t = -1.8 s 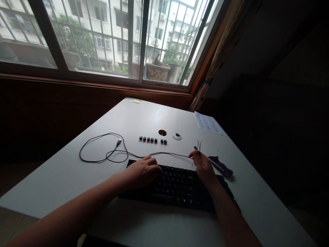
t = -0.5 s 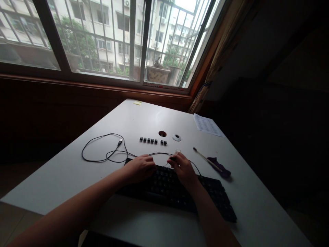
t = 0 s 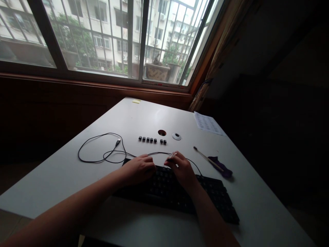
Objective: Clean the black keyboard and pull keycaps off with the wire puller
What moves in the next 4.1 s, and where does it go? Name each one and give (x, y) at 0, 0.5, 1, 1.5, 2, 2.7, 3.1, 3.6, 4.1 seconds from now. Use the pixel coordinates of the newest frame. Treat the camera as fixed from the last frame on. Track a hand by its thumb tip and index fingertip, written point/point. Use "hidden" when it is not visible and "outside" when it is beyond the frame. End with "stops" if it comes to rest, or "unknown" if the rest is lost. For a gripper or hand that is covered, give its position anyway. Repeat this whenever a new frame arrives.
left hand: (154, 172)/(155, 172) (154, 172)/(155, 173) (153, 169)/(155, 169) (162, 169)/(162, 167) (162, 169)/(161, 169) (161, 168)/(161, 168) stops

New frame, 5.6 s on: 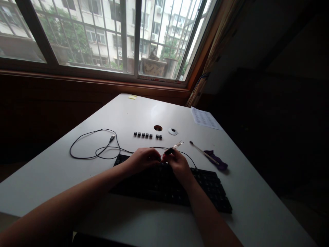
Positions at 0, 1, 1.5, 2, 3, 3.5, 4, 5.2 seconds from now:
wire keycap puller with black handle: (169, 152) (170, 150) (171, 149) (171, 149) (172, 149) (173, 146) (158, 161) (156, 154)
black keycap: hidden hidden (159, 158) (158, 156) (158, 158) (156, 154) (149, 143) (158, 156)
left hand: (159, 163)/(160, 159) (158, 163)/(159, 160) (158, 161)/(160, 155) (158, 160)/(159, 154) (160, 162)/(160, 154) (159, 157)/(155, 153) (152, 147)/(147, 143) (157, 159)/(156, 154)
right hand: (164, 156)/(165, 156) (164, 155)/(165, 155) (166, 154)/(165, 153) (166, 152)/(166, 153) (167, 152)/(167, 152) (169, 151)/(169, 145) (164, 162)/(162, 158) (161, 160)/(160, 155)

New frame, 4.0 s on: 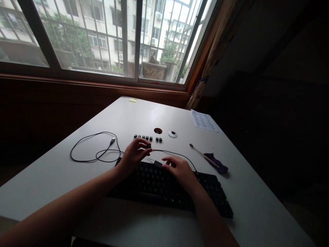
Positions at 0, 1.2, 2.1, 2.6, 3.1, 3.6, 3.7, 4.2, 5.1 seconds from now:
wire keycap puller with black handle: (158, 164) (156, 156) stops
black keycap: (149, 146) (158, 159) (170, 142) (165, 141) stops
left hand: (152, 150)/(147, 146) (157, 162)/(156, 157) (154, 166)/(161, 161) stops
right hand: (164, 165)/(162, 161) (161, 163)/(160, 157) (172, 143)/(171, 142) (167, 141)/(165, 140) (166, 142)/(165, 138) (165, 142)/(164, 140) (165, 142)/(164, 139) (162, 142)/(161, 139) (158, 141)/(157, 137)

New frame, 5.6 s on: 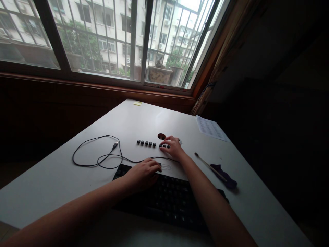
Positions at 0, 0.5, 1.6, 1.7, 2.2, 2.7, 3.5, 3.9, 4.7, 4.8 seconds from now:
wire keycap puller with black handle: (159, 166) (159, 166) (159, 166) (159, 166) (159, 166) (159, 166) (178, 168) (174, 170) (171, 172) (171, 172)
left hand: (157, 176)/(162, 173) (157, 175)/(163, 173) (157, 176)/(163, 172) (157, 176)/(162, 172) (151, 162)/(154, 164) (155, 180)/(157, 184) (160, 175)/(161, 175) (161, 175)/(160, 178) (159, 176)/(161, 176) (159, 177)/(162, 175)
right hand: (161, 148)/(160, 145) (164, 149)/(164, 146) (169, 150)/(168, 147) (168, 150)/(168, 147) (165, 163)/(164, 160) (163, 166)/(160, 166) (171, 173)/(171, 171) (174, 171)/(170, 172) (170, 173)/(168, 176) (170, 175)/(168, 176)

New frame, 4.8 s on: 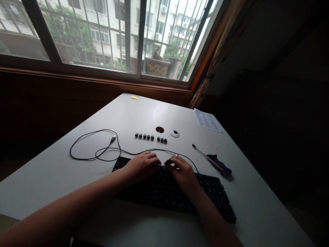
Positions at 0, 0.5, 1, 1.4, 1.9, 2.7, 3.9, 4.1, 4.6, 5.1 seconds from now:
wire keycap puller with black handle: (169, 162) (168, 163) (169, 163) (170, 163) (172, 161) (176, 162) (177, 162) stops
left hand: (157, 167)/(160, 166) (160, 170)/(162, 166) (161, 167)/(160, 168) (161, 168)/(162, 167) (163, 168)/(163, 168) (165, 170)/(163, 167) (161, 168)/(163, 167) (162, 169)/(164, 165) (163, 171)/(165, 165) (163, 171)/(165, 165)

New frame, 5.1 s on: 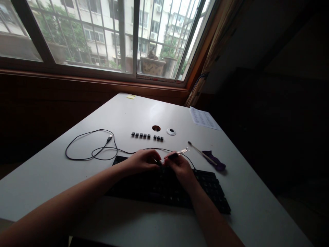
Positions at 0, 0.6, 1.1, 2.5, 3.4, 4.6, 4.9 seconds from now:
wire keycap puller with black handle: (173, 156) (179, 154) (176, 157) (175, 134) (170, 133) stops
black keycap: (159, 163) (158, 159) (157, 159) (169, 139) (165, 139) stops
left hand: (159, 168)/(161, 162) (159, 161)/(159, 158) (158, 165)/(157, 159) (155, 165)/(156, 166) stops
right hand: (166, 160)/(166, 160) (172, 155)/(172, 154) (171, 159)/(167, 159) (171, 141)/(171, 140) (166, 141)/(166, 138) stops

